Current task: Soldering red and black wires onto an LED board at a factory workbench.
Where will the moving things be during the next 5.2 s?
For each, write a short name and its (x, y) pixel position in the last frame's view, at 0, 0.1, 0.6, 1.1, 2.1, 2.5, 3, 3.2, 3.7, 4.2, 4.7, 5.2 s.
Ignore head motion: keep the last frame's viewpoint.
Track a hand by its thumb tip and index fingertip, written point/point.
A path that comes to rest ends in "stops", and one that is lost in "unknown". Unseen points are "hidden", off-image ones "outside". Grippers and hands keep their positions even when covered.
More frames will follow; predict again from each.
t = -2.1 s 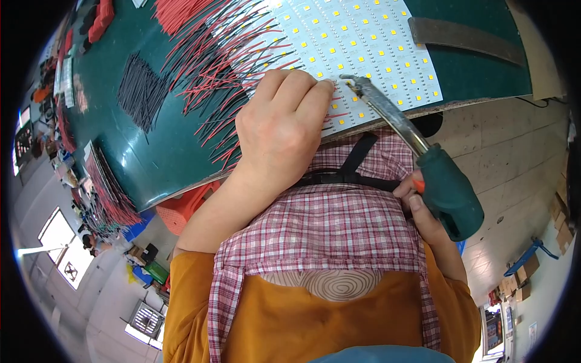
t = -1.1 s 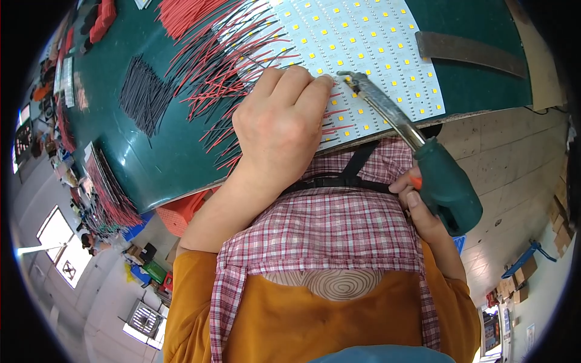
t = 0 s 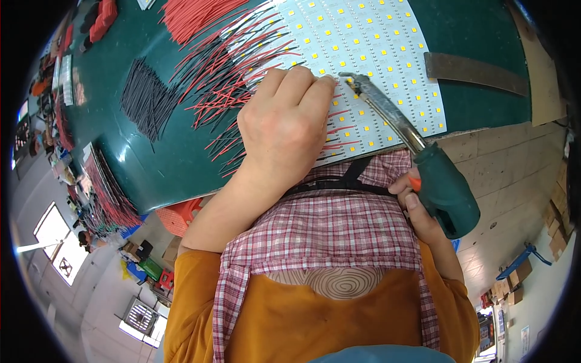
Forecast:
green soldering gun: (436, 170) (438, 167) (432, 165) (431, 166) (436, 157) (432, 165) (436, 165) (438, 162) (430, 159) (506, 130) (485, 132) (492, 133)
white LED board with wires: (357, 69) (357, 69) (357, 69) (357, 69) (357, 69) (357, 69) (357, 69) (357, 69) (357, 69) (357, 69) (352, 86) (362, 100)
small bunch of red wires: (335, 83) (337, 84) (332, 74) (334, 74) (332, 81) (335, 76) (335, 77) (330, 67) (334, 68) hidden hidden hidden
left hand: (315, 98)/(327, 83) (317, 100)/(328, 85) (311, 88)/(324, 76) (314, 93)/(327, 76) (315, 94)/(326, 81) (314, 96)/(327, 76) (315, 97)/(327, 80) (316, 85)/(325, 71) (317, 85)/(326, 72) (317, 86)/(323, 70) (321, 78)/(327, 61) outside
right hand: (401, 195)/(398, 181) (402, 192)/(397, 180) (399, 190)/(394, 181) (400, 188)/(395, 179) (402, 189)/(398, 173) (401, 192)/(396, 186) (403, 191)/(398, 184) (403, 191)/(402, 171) (402, 187)/(395, 181) (471, 161)/(470, 127) (449, 158)/(451, 127) (456, 164)/(459, 131)

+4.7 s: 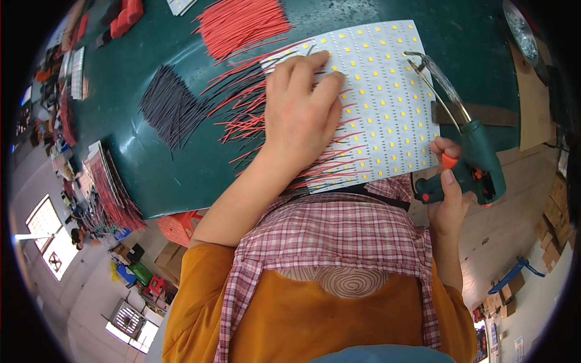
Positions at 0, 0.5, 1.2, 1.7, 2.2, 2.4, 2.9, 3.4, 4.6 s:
green soldering gun: (478, 148) (483, 149) (472, 151) (449, 159) (439, 177) (432, 180) (445, 169) (441, 167) (444, 154)
white LED board with wires: (360, 105) (369, 119) stops
small bunch of red wires: hidden hidden (269, 8) (332, 74) (348, 82) (350, 83) (345, 78) (349, 71) (342, 61)
left hand: (331, 95)/(338, 80) outside (246, 16)/(252, 8) (304, 86)/(318, 72) (328, 95)/(338, 81) (331, 96)/(341, 82) (326, 87)/(336, 76) (330, 86)/(338, 74) (320, 76)/(331, 66)
right hand: (444, 172)/(447, 144) (450, 177)/(453, 147) (437, 185)/(438, 153) (416, 192)/(416, 167) (406, 202)/(402, 194) (405, 206)/(401, 196) (409, 197)/(405, 187) (409, 198)/(409, 181) (406, 190)/(404, 173)

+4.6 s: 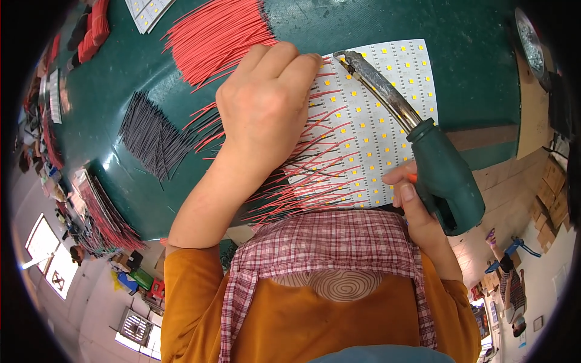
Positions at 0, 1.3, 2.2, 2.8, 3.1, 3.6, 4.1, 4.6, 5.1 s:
green soldering gun: (433, 150) (450, 143) (452, 148) (448, 139) (439, 142) (419, 190) (417, 202) (412, 203) (414, 199)
small bunch of black wires: hidden hidden (139, 91) (135, 116) (137, 154) (338, 144) (346, 143) stops
left hand: (301, 76)/(312, 66) (192, 15)/(199, 6) (132, 90)/(132, 85) (130, 121)/(126, 118) (170, 149)/(170, 150) (319, 158)/(328, 144) (327, 152)/(341, 144) stops
right hand: (395, 187)/(393, 171) (414, 175)/(422, 144) (418, 176)/(425, 148) (413, 168)/(418, 140) (405, 172)/(410, 144) (395, 210)/(392, 189) (391, 215)/(387, 211) (388, 211)/(385, 205) (386, 211)/(386, 205)

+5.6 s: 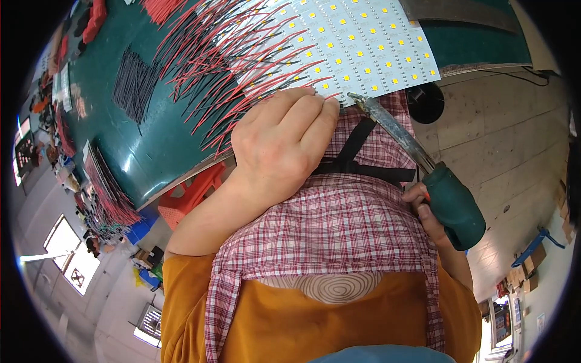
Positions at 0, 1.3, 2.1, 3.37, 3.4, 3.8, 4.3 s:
green soldering gun: (446, 188) (451, 179) (442, 184) (448, 174) (451, 175) (450, 163) (444, 167)
small bunch of black wires: (339, 102) (334, 89) (333, 91) (329, 81) (329, 82) (317, 74) (321, 68)
left hand: (318, 113)/(331, 100) (318, 102)/(324, 87) (313, 106)/(326, 89) (309, 97)/(318, 79) (311, 98)/(318, 79) (298, 94)/(307, 73) (302, 88)/(310, 67)
right hand: (408, 206)/(403, 197) (413, 198)/(409, 186) (409, 198)/(404, 193) (411, 195)/(408, 189) (411, 195)/(408, 190) (410, 187)/(407, 183) (412, 191)/(407, 175)

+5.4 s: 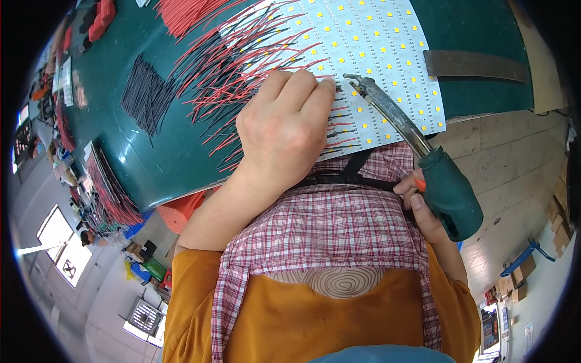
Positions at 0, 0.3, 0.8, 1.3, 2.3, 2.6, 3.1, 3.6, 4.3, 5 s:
green soldering gun: (441, 173) (438, 166) (435, 166) (439, 160) (443, 160) (440, 160) (444, 160) (446, 161) (434, 155) (440, 145)
small bunch of black wires: (337, 86) (329, 79) (332, 76) (334, 78) (337, 85) (331, 68) (330, 70) (329, 71) (325, 56) (328, 59)
left hand: (315, 101)/(329, 83) (309, 94)/(322, 79) (313, 91)/(323, 75) (316, 96)/(324, 78) (319, 99)/(329, 85) (310, 85)/(320, 69) (310, 88)/(321, 69) (311, 88)/(319, 71) (305, 74)/(317, 59) (312, 76)/(320, 61)
right hand: (407, 194)/(401, 183) (407, 191)/(403, 170) (406, 187)/(402, 178) (407, 187)/(402, 172) (410, 185)/(403, 171) (406, 186)/(401, 176) (408, 186)/(403, 178) (408, 188)/(404, 176) (401, 185)/(395, 175) (405, 175)/(400, 166)

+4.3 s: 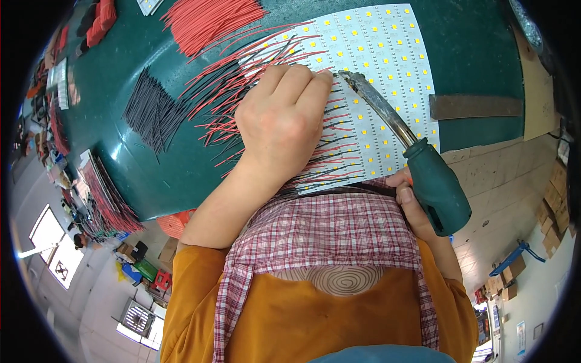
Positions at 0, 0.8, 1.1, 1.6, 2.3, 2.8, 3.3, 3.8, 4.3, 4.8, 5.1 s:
green soldering gun: (426, 166) (432, 159) (427, 151) (429, 151) (431, 150) (434, 152) (426, 148) (425, 148) (442, 148) (450, 141) (448, 133)
small bunch of black wires: (333, 75) (336, 79) (330, 62) (327, 62) (329, 64) (323, 57) hidden hidden hidden hidden hidden
left hand: (313, 92)/(326, 78) (320, 94)/(328, 81) (312, 81)/(321, 66) (312, 79)/(321, 65) (312, 81)/(321, 65) (316, 79)/(317, 66) (321, 74)/(318, 70) (326, 72)/(321, 69) (324, 67)/(317, 64) (265, 56)/(263, 44) (158, 73)/(154, 62)
right hand: (395, 192)/(390, 183) (400, 185)/(395, 176) (398, 178)/(391, 169) (397, 177)/(391, 170) (398, 179)/(398, 152) (400, 179)/(396, 169) (398, 181)/(394, 170) (397, 178)/(392, 170) (404, 179)/(406, 152) (418, 166)/(426, 140) (419, 161)/(426, 135)

